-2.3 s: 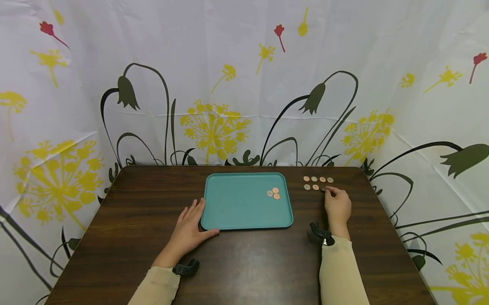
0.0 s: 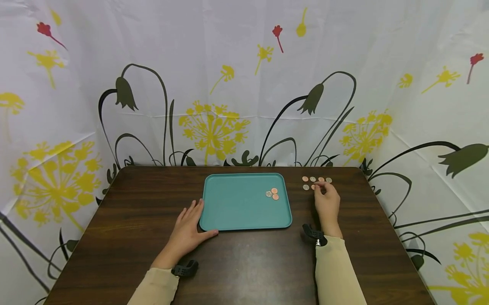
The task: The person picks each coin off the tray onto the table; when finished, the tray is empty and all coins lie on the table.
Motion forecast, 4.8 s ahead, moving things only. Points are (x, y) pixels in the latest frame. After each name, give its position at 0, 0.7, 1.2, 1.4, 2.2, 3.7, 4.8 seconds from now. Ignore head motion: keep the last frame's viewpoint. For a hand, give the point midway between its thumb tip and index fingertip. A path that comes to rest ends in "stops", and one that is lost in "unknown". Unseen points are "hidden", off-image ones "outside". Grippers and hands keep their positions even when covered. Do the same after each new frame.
copper coin: (275, 197) (275, 197) (276, 201) (276, 202) (282, 199) (331, 190) (330, 188)
right hand: (305, 184) (270, 193) (267, 199) (267, 200) (274, 197) (323, 189) (322, 188)

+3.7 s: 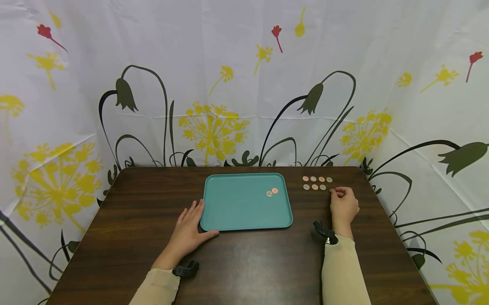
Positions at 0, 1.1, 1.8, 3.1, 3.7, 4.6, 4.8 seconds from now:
copper coin: (274, 191) (274, 191) (274, 191) (274, 198) (274, 201) (277, 204) (278, 202)
right hand: (323, 188) (322, 188) (286, 184) (266, 199) stops

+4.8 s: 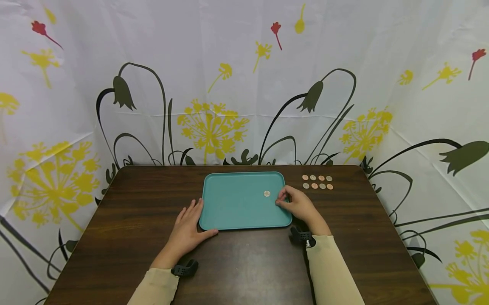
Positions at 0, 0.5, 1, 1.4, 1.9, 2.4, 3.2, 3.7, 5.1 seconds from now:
copper coin: (277, 201) (296, 188) (305, 193) stops
silver coin: (267, 193) (267, 193) (267, 193) (267, 193) (267, 193) (267, 193) (265, 196) (268, 204) (314, 187)
right hand: (267, 200) (285, 189) (297, 192) (298, 191) (298, 190) (297, 184) (259, 199) (258, 203) (304, 187)

